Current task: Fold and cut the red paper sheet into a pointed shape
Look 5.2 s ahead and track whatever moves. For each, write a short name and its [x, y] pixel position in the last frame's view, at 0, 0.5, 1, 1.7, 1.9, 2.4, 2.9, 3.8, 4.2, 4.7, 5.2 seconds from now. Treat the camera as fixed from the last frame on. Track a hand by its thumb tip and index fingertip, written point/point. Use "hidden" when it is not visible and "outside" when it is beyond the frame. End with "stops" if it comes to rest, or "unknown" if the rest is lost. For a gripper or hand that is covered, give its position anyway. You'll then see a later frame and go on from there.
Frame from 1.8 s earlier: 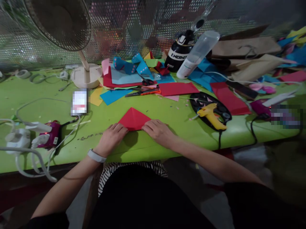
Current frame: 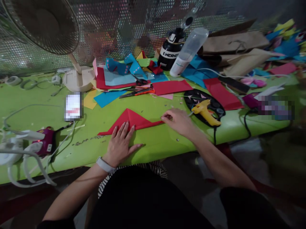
left hand: [141, 145]/[135, 126] [141, 144]/[131, 125] [141, 145]/[133, 126] [141, 146]/[133, 126] [134, 148]/[124, 126] [118, 152]/[104, 128] [143, 150]/[131, 126] unknown
right hand: [161, 117]/[161, 119] [133, 140]/[132, 125] [135, 141]/[133, 127] [135, 142]/[133, 126] [142, 141]/[141, 124] [150, 140]/[152, 122] [155, 138]/[155, 123] [144, 131]/[155, 130] [154, 126]/[164, 126] [135, 133]/[143, 131] [133, 134]/[143, 131]

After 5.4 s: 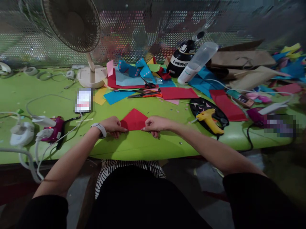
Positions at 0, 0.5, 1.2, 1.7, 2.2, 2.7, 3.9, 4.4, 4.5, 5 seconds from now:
red folded paper triangle: [135, 121] [132, 122] [129, 114] [127, 114] [124, 114] [119, 106] [122, 107] stops
black scissors: [146, 87] [146, 87] [146, 87] [146, 88] [154, 88] [148, 118] [146, 122] stops
left hand: [131, 133]/[119, 134] [109, 130]/[98, 135] [129, 111]/[125, 115] [122, 114]/[121, 110] [118, 112]/[121, 106] [112, 105]/[114, 101] [115, 105]/[116, 103] stops
right hand: [139, 132]/[148, 131] [140, 131]/[144, 128] [132, 111]/[133, 114] [147, 88]/[149, 87] [157, 89]/[158, 91] [148, 122]/[151, 122] [144, 128]/[148, 128] stops

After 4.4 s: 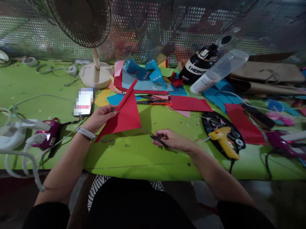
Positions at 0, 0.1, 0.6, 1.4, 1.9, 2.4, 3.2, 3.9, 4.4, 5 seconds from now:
red folded paper triangle: [127, 115] [127, 115] [127, 116] [127, 116] [127, 116] [128, 117] [127, 117] [129, 120] [130, 122] [133, 125]
left hand: [119, 113]/[121, 109] [120, 113]/[121, 109] [119, 114]/[122, 109] [119, 114]/[122, 109] [119, 114]/[122, 109] [120, 114]/[122, 110] [120, 114]/[121, 110] [121, 116]/[123, 112] [123, 117]/[125, 114] [126, 120]/[128, 118]

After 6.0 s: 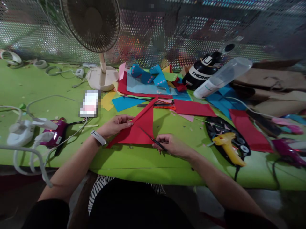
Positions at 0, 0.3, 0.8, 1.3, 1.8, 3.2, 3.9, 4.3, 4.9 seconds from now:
red folded paper triangle: [139, 130] [139, 130] [140, 130] [140, 130] [140, 131] [135, 127] [138, 140] stops
black scissors: [154, 141] [154, 141] [154, 141] [155, 141] [154, 141] [165, 99] [163, 100] stops
left hand: [133, 124]/[135, 120] [133, 124]/[135, 121] [133, 125]/[136, 121] [133, 125]/[136, 121] [133, 126]/[136, 122] [131, 123]/[132, 118] [136, 132]/[141, 129] [134, 135]/[139, 130] [133, 132]/[135, 130]
right hand: [151, 148]/[157, 147] [151, 148]/[157, 148] [151, 149]/[157, 148] [151, 149]/[157, 147] [151, 149]/[157, 148] [160, 102]/[165, 107] [152, 139]/[143, 139] [149, 141]/[144, 139] [143, 134]/[146, 137]

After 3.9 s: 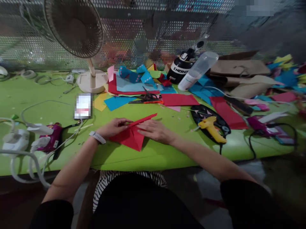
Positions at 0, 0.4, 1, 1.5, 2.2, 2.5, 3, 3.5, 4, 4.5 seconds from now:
left hand: [129, 127]/[133, 124] [128, 130]/[132, 126] [127, 128]/[129, 126] [127, 127]/[130, 126] [129, 144]/[133, 136] [127, 145]/[132, 136] [138, 148]/[135, 133] [141, 149]/[136, 133] unknown
right hand: [145, 132]/[137, 133] [142, 134]/[138, 133] [136, 128]/[139, 131] stops

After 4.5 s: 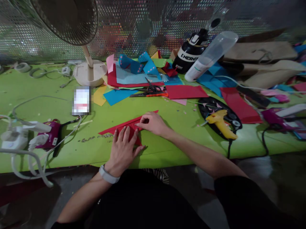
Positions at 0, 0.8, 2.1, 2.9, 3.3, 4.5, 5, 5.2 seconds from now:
red folded paper triangle: [132, 127] [132, 127] [134, 125] [138, 126] [139, 125] stops
left hand: [143, 146]/[137, 129] [143, 146]/[137, 130] [145, 147]/[136, 130] [142, 131]/[136, 137] [142, 132]/[136, 139] [138, 131]/[138, 118] [137, 131]/[140, 118] [139, 126]/[138, 120]
right hand: [137, 124]/[141, 126] [137, 123]/[141, 126] [140, 128]/[148, 130] [140, 130]/[147, 129] [142, 131]/[151, 128] [147, 141]/[143, 135] [145, 127]/[144, 128] [144, 125]/[144, 126]

